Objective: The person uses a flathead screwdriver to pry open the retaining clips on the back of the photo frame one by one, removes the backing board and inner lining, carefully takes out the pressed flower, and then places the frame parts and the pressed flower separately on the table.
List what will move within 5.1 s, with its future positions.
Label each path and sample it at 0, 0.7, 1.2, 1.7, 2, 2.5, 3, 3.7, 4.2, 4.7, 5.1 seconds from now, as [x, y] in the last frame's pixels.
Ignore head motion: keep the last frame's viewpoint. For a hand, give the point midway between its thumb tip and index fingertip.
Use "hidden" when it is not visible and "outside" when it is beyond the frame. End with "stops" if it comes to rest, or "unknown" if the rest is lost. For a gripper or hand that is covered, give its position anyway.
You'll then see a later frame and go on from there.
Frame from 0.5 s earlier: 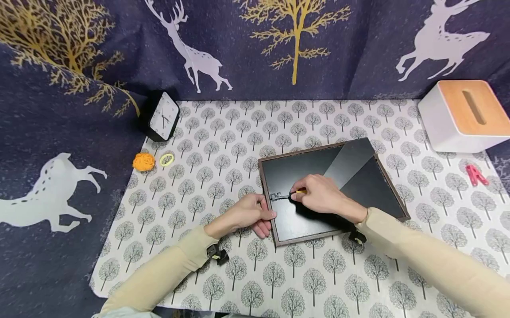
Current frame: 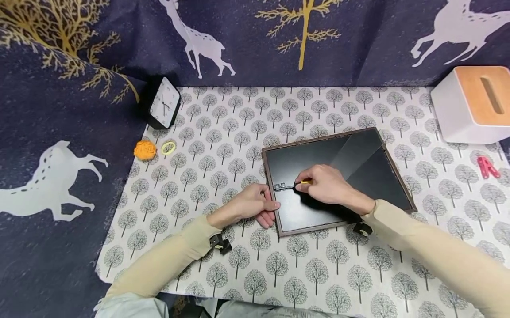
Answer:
yellow-handled flathead screwdriver: [300, 184] [300, 183] [299, 183] [301, 187] [319, 182] [433, 182] [472, 205] [466, 203] [469, 209] stops
brown wooden photo frame: [335, 181] [335, 181] [335, 181] [335, 181] [338, 184] [337, 188] [338, 195] [334, 202] [326, 203] [321, 201] [317, 201]
black backing board with stand: [335, 179] [335, 179] [335, 179] [335, 179] [338, 182] [337, 187] [338, 194] [333, 200] [324, 201] [319, 199] [314, 199]
left hand: [275, 208] [274, 207] [274, 207] [274, 204] [271, 164] [281, 154] [279, 159] [271, 173] [265, 189] [264, 210] [263, 221]
right hand: [295, 186] [295, 185] [294, 186] [295, 186] [310, 184] [408, 180] [463, 195] [452, 197] [386, 202] [373, 184] [364, 180]

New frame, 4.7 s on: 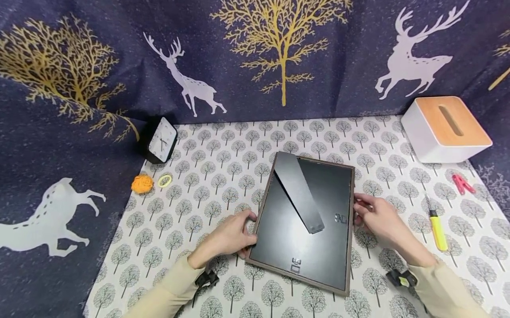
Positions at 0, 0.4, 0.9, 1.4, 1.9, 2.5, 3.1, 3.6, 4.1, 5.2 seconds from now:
black backing board with stand: [307, 219] [302, 219] [300, 218] [299, 218] [299, 215] [300, 213] [300, 214] [300, 213] [301, 212] [347, 183]
left hand: [256, 232] [255, 243] stops
right hand: [356, 202] [347, 199] [322, 206] [309, 225] [321, 224] [321, 235] [314, 226] [327, 222] [341, 243] [396, 224]

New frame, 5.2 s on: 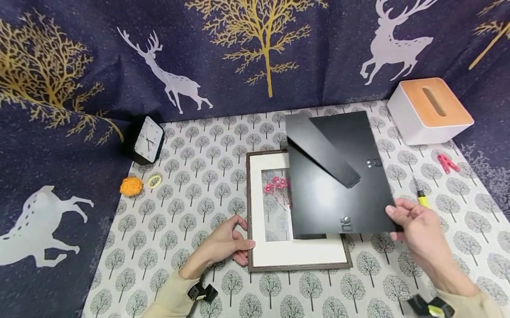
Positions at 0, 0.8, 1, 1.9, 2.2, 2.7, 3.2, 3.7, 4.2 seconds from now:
yellow-handled flathead screwdriver: [422, 197] [422, 197] [422, 197] [423, 201] [421, 202] [417, 210] [423, 197] stops
black backing board with stand: [336, 171] [366, 146] stops
right hand: [385, 209] [412, 166] [408, 165] [413, 173] [413, 171] [397, 174] [320, 196] [307, 202] [304, 200]

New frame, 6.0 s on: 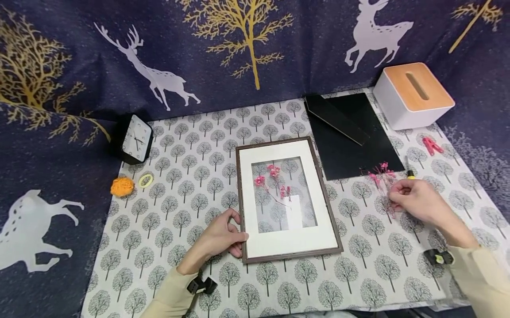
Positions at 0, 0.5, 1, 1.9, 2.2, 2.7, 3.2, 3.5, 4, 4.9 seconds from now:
long branched pink pressed flower sprig: [382, 181] [396, 196] [381, 186] stops
small pink pressed flower sprig: [288, 191] [288, 191] [288, 191] [283, 192] [287, 191] [316, 185] [362, 190] stops
right hand: [389, 197] [403, 208] [389, 203] [296, 211] [296, 207] [323, 206] [367, 209] [373, 209] [312, 200] [288, 202]

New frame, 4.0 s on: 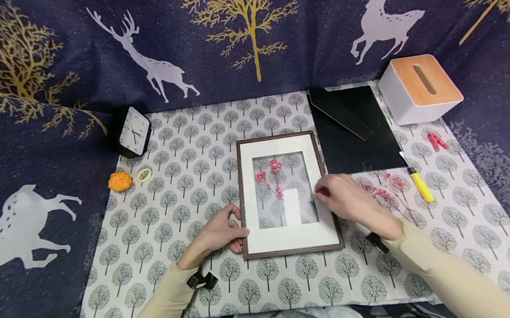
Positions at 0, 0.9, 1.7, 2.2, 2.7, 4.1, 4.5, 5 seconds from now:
tiny pink pressed flower sprig: [279, 193] [278, 189] [327, 186] [353, 189] hidden [345, 189] stops
pink pressed blossom on curved stem: [261, 176] [261, 176] [261, 176] [261, 176] [261, 176] [260, 179] [295, 182] [362, 194]
right hand: [314, 197] [290, 199] [328, 194] [354, 199] [342, 186] [274, 198] [309, 201] [373, 216]

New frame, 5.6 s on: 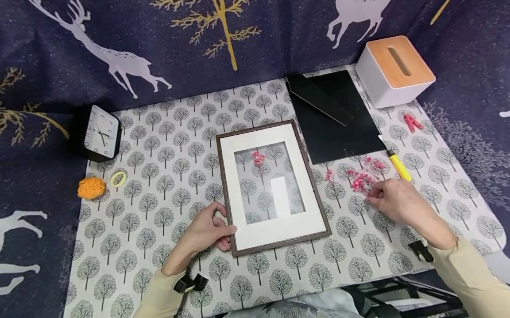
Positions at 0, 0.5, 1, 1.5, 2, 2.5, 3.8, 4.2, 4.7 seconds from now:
pink pressed blossom cluster: [258, 159] [258, 159] [257, 159] [261, 159] [313, 158] [342, 174] [342, 181] stops
left hand: [231, 225] [230, 225] [230, 225] [230, 225] [230, 225] [230, 225] [253, 234] [252, 234] [247, 215]
right hand: [365, 201] [291, 178] [260, 174] [270, 172] [319, 174] [347, 191] [318, 220] stops

